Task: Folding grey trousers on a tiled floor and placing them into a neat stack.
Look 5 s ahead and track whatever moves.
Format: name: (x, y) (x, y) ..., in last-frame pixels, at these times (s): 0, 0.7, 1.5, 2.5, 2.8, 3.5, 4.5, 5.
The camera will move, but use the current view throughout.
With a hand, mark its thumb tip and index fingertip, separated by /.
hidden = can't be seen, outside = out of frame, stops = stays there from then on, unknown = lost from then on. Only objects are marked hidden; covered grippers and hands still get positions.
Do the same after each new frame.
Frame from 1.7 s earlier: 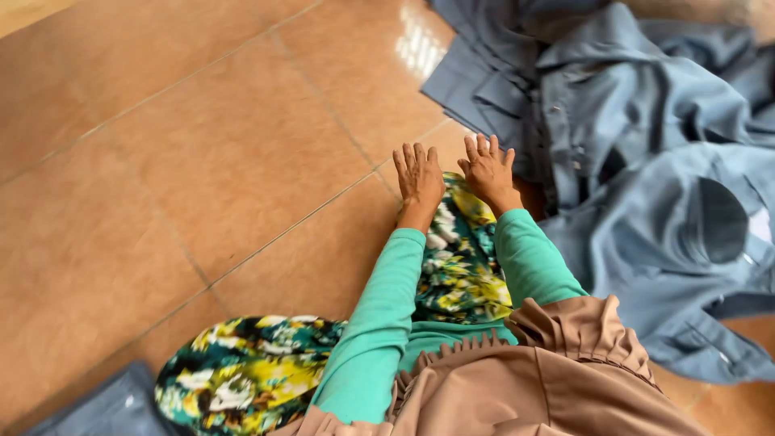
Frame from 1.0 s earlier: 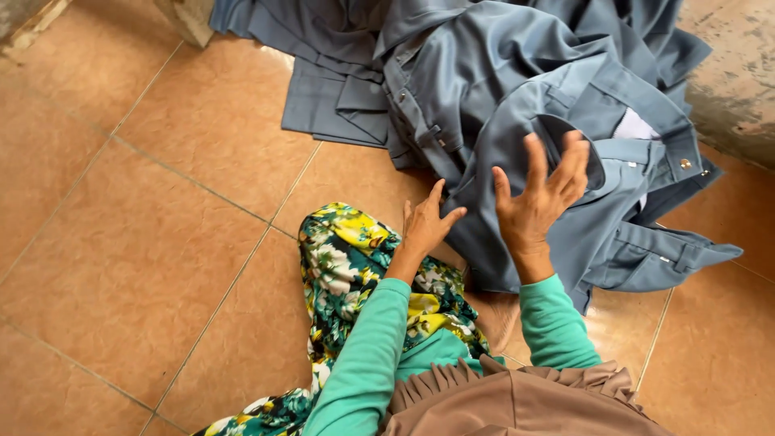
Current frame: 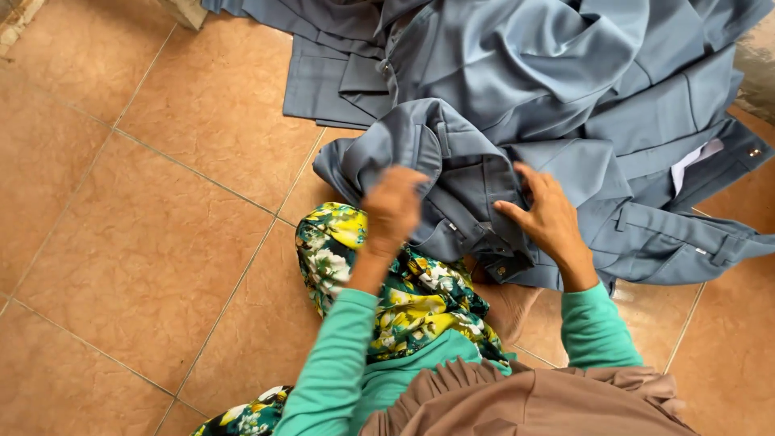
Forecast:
grey trousers: (466, 188) (426, 152) (391, 184) (345, 193) (284, 209) (207, 273) (150, 355) (134, 366)
left hand: (411, 188)/(427, 181) (372, 195)/(370, 189) (278, 238)/(273, 229) (191, 256)/(167, 254) (170, 347)/(152, 351) (128, 421)/(134, 431) (178, 390)/(208, 391) (136, 399)/(171, 379)
right hand: (496, 207)/(515, 168) (438, 75)/(456, 72) (325, 206)/(322, 189) (279, 246)/(255, 238) (255, 299)/(219, 298) (239, 318)/(223, 314) (252, 307)/(246, 303) (272, 293)/(255, 284)

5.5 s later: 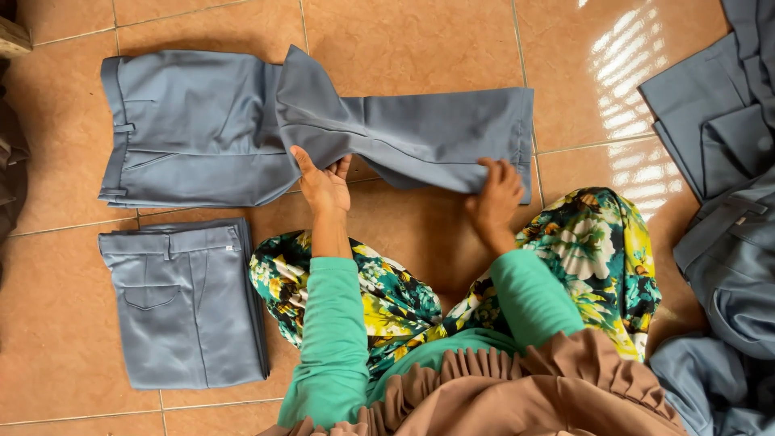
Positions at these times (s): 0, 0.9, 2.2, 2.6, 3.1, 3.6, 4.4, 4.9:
grey trousers: (317, 131) (299, 125) (318, 131) (326, 129) (431, 135) (373, 136) (349, 135) (446, 131)
left hand: (289, 145)/(311, 143) (271, 144)/(288, 148) (342, 175)/(334, 193) (356, 163)/(357, 165) (502, 181)/(498, 159) (377, 137)/(395, 140) (346, 168)/(346, 152) (455, 204)/(460, 167)
right hand: (475, 201)/(481, 162) (530, 130)/(521, 118) (519, 150)/(545, 143) (517, 147)/(532, 145) (688, 112)/(684, 91) (432, 130)/(427, 109) (495, 159)/(508, 162) (558, 103)/(565, 102)

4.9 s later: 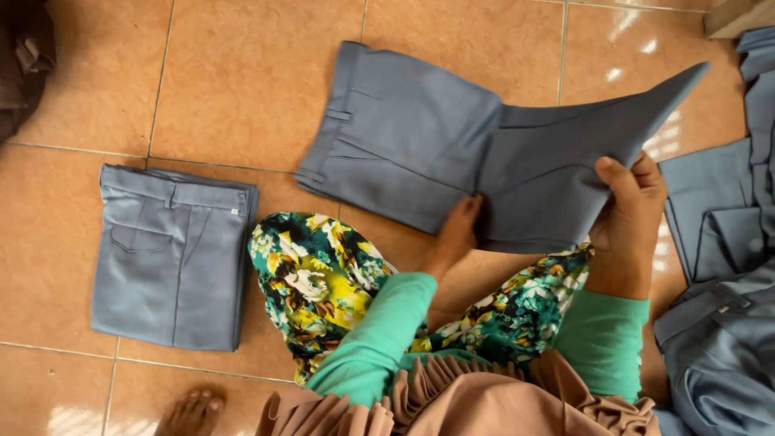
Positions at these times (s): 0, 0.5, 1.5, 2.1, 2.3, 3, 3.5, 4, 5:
grey trousers: (484, 157) (438, 158) (456, 155) (451, 168) (429, 175) (435, 151) (442, 149) (428, 186) (140, 252)
left hand: (468, 229)/(483, 195) (480, 241)/(474, 252) (375, 184)/(367, 182) (395, 203)/(370, 197) (387, 196)/(389, 195) (479, 166)/(474, 187) (445, 205)/(429, 208) (421, 242)/(407, 238) (144, 336)/(126, 332)
right hand: (604, 160)/(610, 160) (433, 168)/(438, 159) (478, 216)/(493, 187) (453, 242)/(487, 197) (448, 262)/(457, 207) (468, 215)/(473, 207) (466, 215)/(468, 216) (500, 155)/(508, 159) (197, 192)/(217, 187)

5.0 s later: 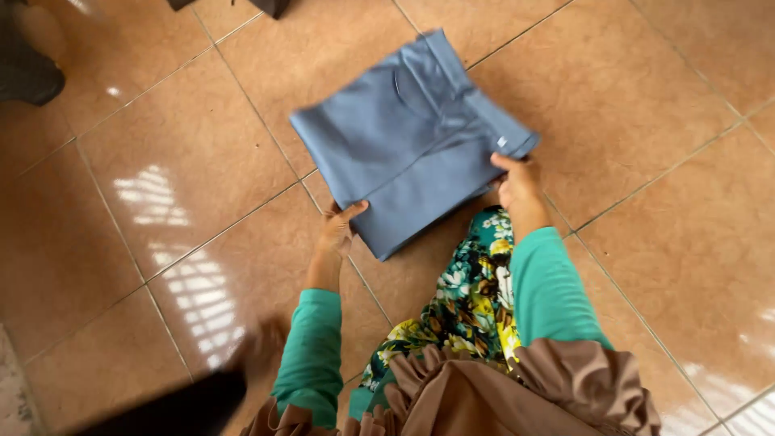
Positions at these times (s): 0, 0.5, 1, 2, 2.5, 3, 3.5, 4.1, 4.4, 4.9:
grey trousers: (412, 143) (408, 155) stops
left hand: (373, 203)/(349, 183) (371, 217)/(342, 202) (442, 180)/(430, 152) (548, 191)/(544, 164) (648, 287)/(650, 258) outside outside outside outside outside
right hand: (489, 144)/(496, 151) (479, 177)/(516, 163) (465, 178)/(475, 146) (556, 210)/(584, 187) (653, 303)/(689, 296) outside outside outside outside outside

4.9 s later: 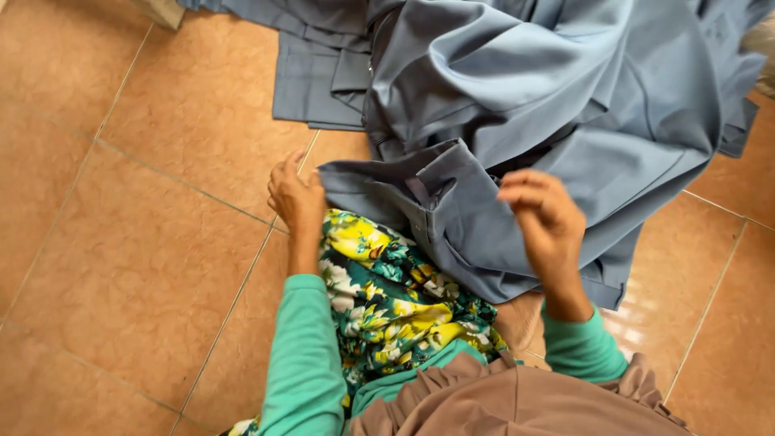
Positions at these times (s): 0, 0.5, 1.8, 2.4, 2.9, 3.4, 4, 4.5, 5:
grey trousers: (533, 212) (537, 210) (449, 206) (338, 185) (274, 236) (261, 237) (229, 269) (212, 305) (198, 302)
left hand: (315, 173)/(303, 153) (421, 219)/(387, 204) (211, 179)/(223, 178) (157, 306)/(170, 304) outside (139, 429)/(172, 431) (154, 384)/(183, 366) (161, 424)/(185, 421) (119, 403)/(160, 374)
right hand: (512, 194)/(499, 197) (457, 191)/(449, 186) (346, 243)/(356, 229) (268, 237)/(272, 238) (241, 347)/(242, 347) (232, 306)/(236, 309) (263, 296)/(267, 298) (259, 322)/(264, 322) (274, 281)/(280, 280)

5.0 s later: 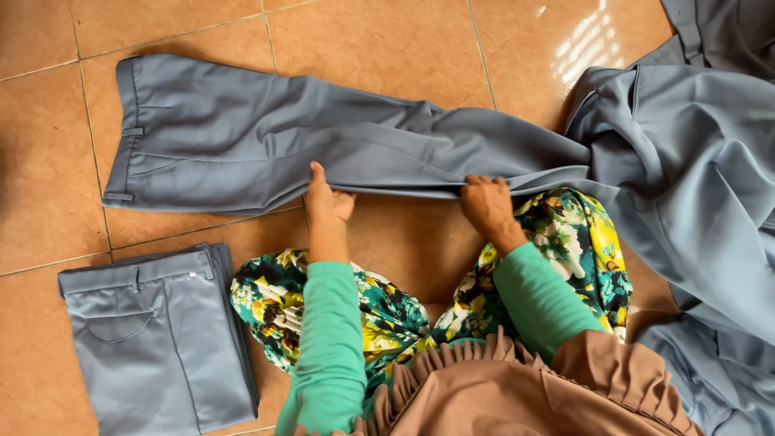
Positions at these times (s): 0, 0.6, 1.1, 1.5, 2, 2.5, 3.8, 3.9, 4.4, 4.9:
grey trousers: (361, 143) (312, 127) (311, 158) (314, 159) (316, 159) (317, 162) (350, 145) (346, 149) (341, 150) (422, 164)
left hand: (310, 156)/(330, 166) (207, 179)/(228, 183) (261, 214)/(234, 234) (344, 230)/(345, 216) (344, 226)/(342, 219) (349, 232)/(346, 229) (344, 162)/(368, 157) (330, 157)/(344, 165) (349, 194)/(344, 177) (495, 240)/(452, 209)
right hand: (465, 194)/(467, 197) (494, 136)/(473, 114) (516, 175)/(499, 161) (492, 178)/(506, 168) (503, 177)/(509, 179) (492, 182)/(519, 168) (399, 137)/(404, 118) (408, 149)/(413, 134) (488, 171)/(510, 152) (495, 147)/(497, 96)

